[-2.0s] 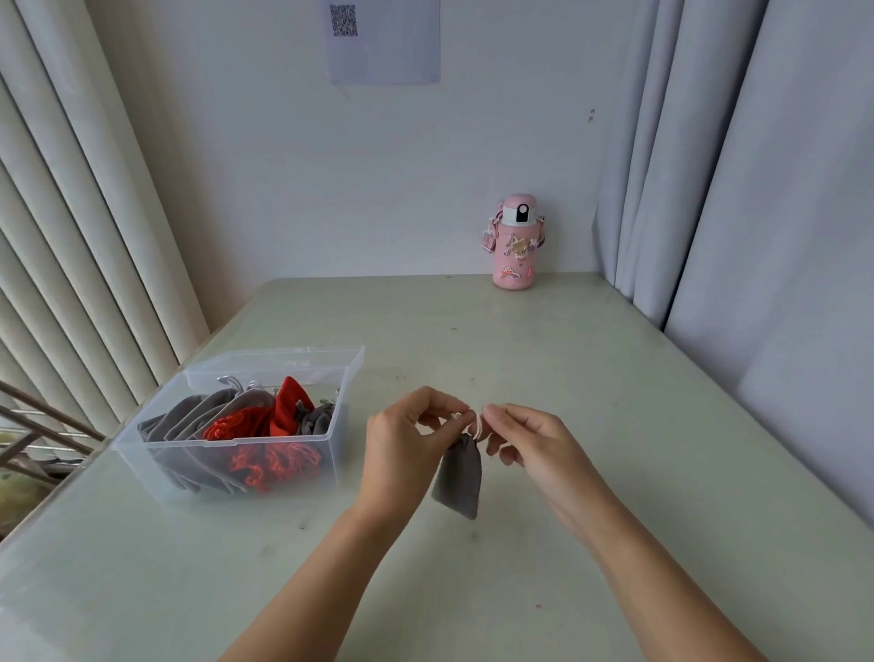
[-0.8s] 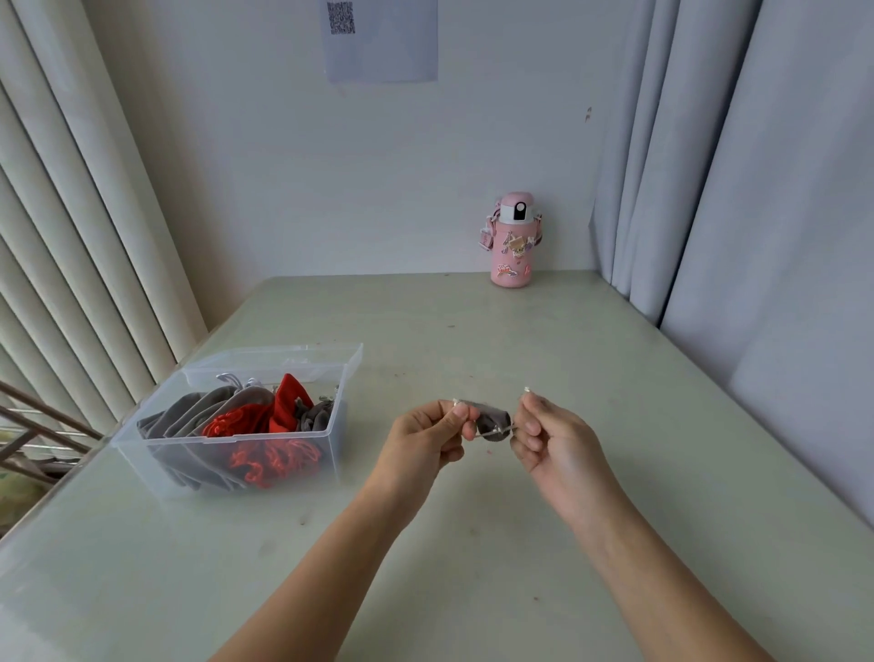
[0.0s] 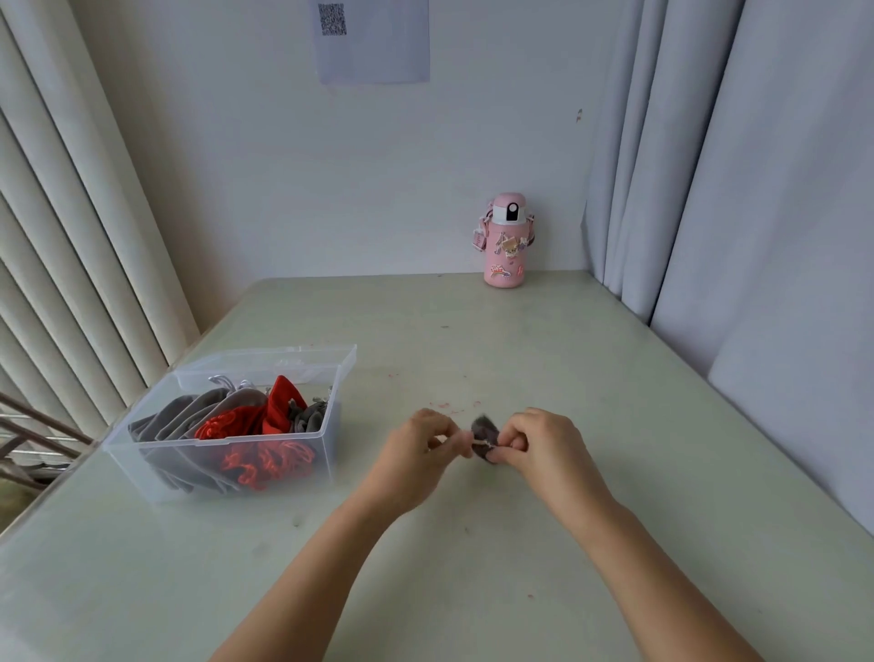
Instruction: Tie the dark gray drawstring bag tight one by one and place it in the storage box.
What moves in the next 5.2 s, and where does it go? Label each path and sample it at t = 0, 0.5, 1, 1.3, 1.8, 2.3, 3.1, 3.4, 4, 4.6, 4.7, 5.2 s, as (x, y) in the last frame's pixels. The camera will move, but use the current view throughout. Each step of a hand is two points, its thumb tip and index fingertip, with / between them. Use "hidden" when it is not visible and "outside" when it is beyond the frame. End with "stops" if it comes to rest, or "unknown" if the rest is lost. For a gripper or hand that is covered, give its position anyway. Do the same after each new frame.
dark gray drawstring pouch: (483, 437) (458, 444) (484, 439) (494, 445) (496, 449) (495, 450) (484, 460) (488, 463) (494, 452) (488, 463) (487, 464) (459, 451)
left hand: (469, 436)/(470, 459) (464, 401)/(479, 423) (454, 414)/(461, 412) (462, 423)/(467, 421) (465, 417)/(473, 418) (466, 423)/(470, 422) (461, 424)/(467, 427) (478, 429)/(470, 428) (475, 416)/(473, 417) (458, 409)/(469, 443) (455, 416)/(465, 451) (449, 406)/(455, 426)
right hand: (485, 456)/(500, 456) (466, 451)/(475, 459) (477, 416)/(480, 425) (488, 402)/(486, 419) (476, 417)/(475, 413) (474, 416)/(471, 410) (474, 420)/(463, 421) (475, 420)/(466, 421) (480, 414)/(475, 398) (483, 425)/(484, 426) (482, 425)/(485, 426) (504, 423)/(463, 415)

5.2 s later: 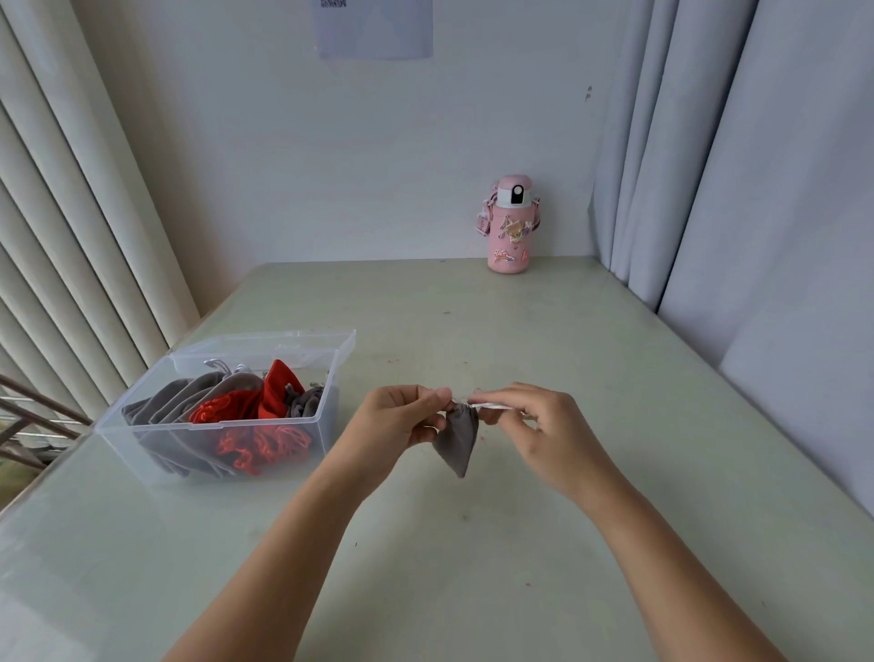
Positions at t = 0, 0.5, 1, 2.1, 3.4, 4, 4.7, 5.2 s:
dark gray drawstring pouch: (457, 438) (452, 439) (463, 439) (484, 446) (490, 462) (463, 460) (484, 465) (481, 442)
left hand: (448, 392)/(454, 413) (449, 385)/(441, 409) (464, 396)/(477, 389) (468, 404)/(477, 395) (465, 420)/(479, 424) (462, 394)/(481, 409) (467, 410)/(477, 419) (463, 394)/(475, 404)
right hand: (504, 410)/(462, 401) (485, 414)/(470, 413) (478, 399)/(474, 405) (471, 401)/(468, 401) (468, 406)/(463, 411) (471, 409)/(472, 404) (480, 396)/(471, 398) (483, 392)/(475, 393)

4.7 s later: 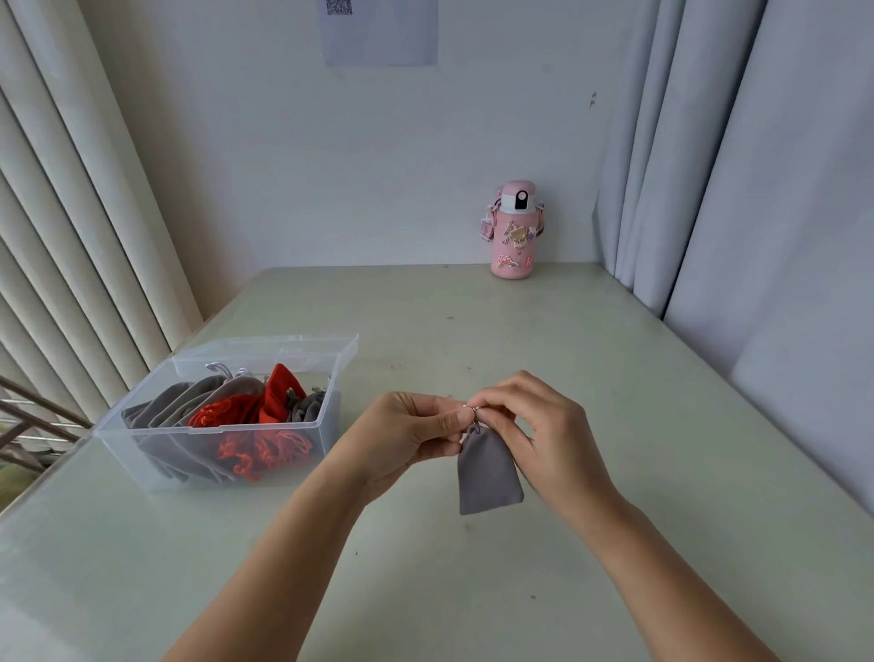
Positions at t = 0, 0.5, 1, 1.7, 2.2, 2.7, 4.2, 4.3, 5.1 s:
dark gray drawstring pouch: (488, 472) (485, 449) (497, 440) (493, 470) (503, 455) (494, 443) (480, 437) (476, 436) (496, 454)
left hand: (470, 415)/(481, 425) (467, 399)/(479, 409) (480, 393)/(487, 400) (468, 406)/(478, 430) (474, 411)/(491, 422) (470, 422)/(492, 435) (476, 411)/(481, 439) (479, 406)/(473, 444) (492, 428)/(475, 429)
right hand: (484, 401)/(475, 403) (487, 397)/(479, 398) (494, 386)/(503, 408) (470, 423)/(483, 415) (484, 418)/(508, 421) (476, 423)/(472, 415) (478, 427)/(490, 422) (478, 425)/(488, 423) (494, 404)/(487, 398)

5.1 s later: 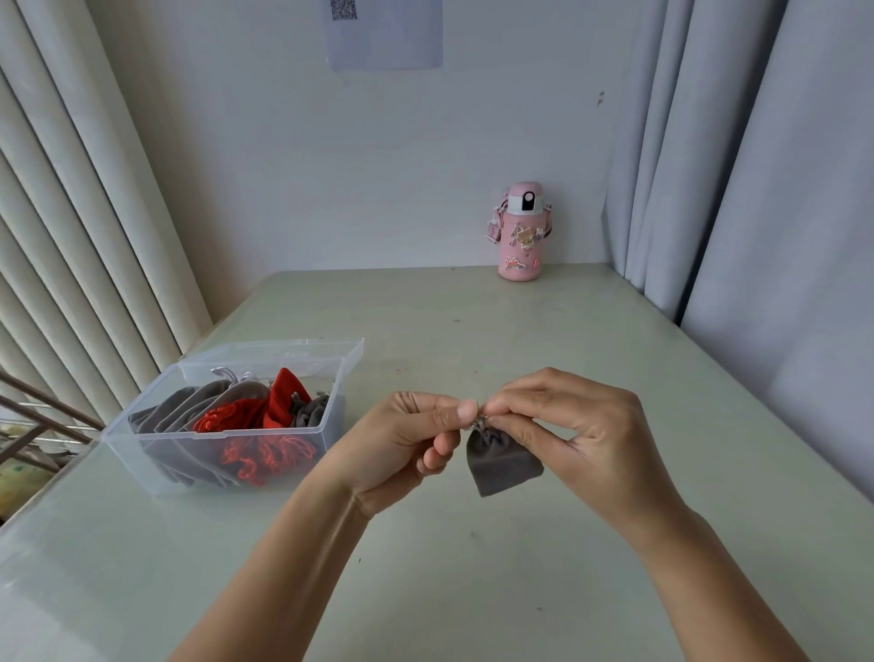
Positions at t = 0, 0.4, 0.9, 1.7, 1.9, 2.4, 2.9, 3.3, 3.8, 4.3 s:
dark gray drawstring pouch: (500, 461) (493, 451) (506, 471) (509, 478) (504, 476) (470, 459) (477, 461) (479, 465) stops
left hand: (495, 434)/(478, 435) (482, 410)/(486, 430) (488, 423)/(488, 431) (491, 424)/(487, 432) (490, 423)/(484, 431) (478, 394)/(477, 393) (482, 392)/(484, 383) (484, 394)/(483, 386) (493, 399)/(494, 385) (492, 402)/(494, 378)
right hand: (497, 410)/(490, 404) (496, 403)/(492, 401) (499, 411)/(492, 411) (485, 428)/(493, 435) (484, 425)/(493, 433) (492, 400)/(487, 410) (498, 408)/(490, 396) (498, 411)/(490, 405) (492, 423)/(493, 409) (497, 414)/(490, 402)

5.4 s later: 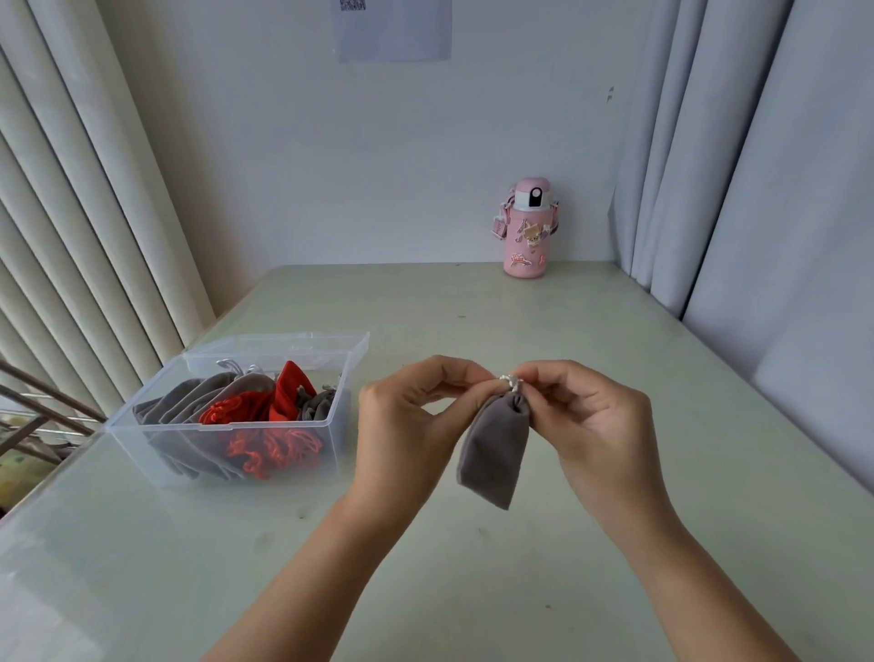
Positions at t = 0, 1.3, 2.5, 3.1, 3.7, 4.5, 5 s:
dark gray drawstring pouch: (494, 449) (535, 406) (280, 348) (344, 371) (326, 398) hidden hidden
left hand: (504, 387)/(497, 383) (496, 406)/(501, 413) (287, 346)/(301, 340) (348, 382)/(346, 395) (323, 417)/(293, 413) (330, 420)/(308, 426) (203, 380)/(169, 393)
right hand: (516, 390)/(504, 378) (514, 404)/(527, 399) (347, 395)/(333, 386) (358, 440)/(318, 417) (351, 442)/(318, 419) (341, 445)/(316, 423) (354, 361)/(368, 370)

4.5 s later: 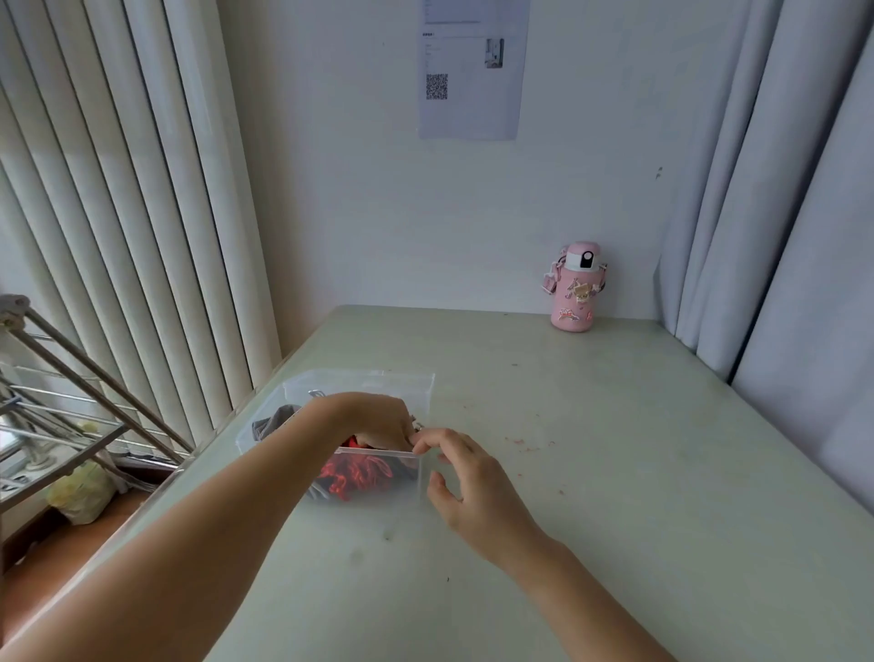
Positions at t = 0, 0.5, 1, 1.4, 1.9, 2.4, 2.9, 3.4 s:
clear plastic storage box with hinged lid: (341, 456) (339, 447) (470, 458) (539, 474) (557, 488) (556, 485) (548, 468) (523, 396)
left hand: (410, 451)/(393, 455) (304, 407)/(272, 415) (401, 413)/(408, 403) (434, 395)/(438, 394) (531, 455)/(511, 387) (533, 481)/(526, 404) (525, 475)/(524, 397) (506, 408)/(506, 348)
right hand: (432, 475)/(412, 453) (438, 401)/(442, 409) (540, 377)/(527, 392) (630, 405)/(600, 366) (604, 504)/(584, 448) (606, 488)/(585, 446) (598, 480)/(598, 412) (576, 474)/(605, 435)

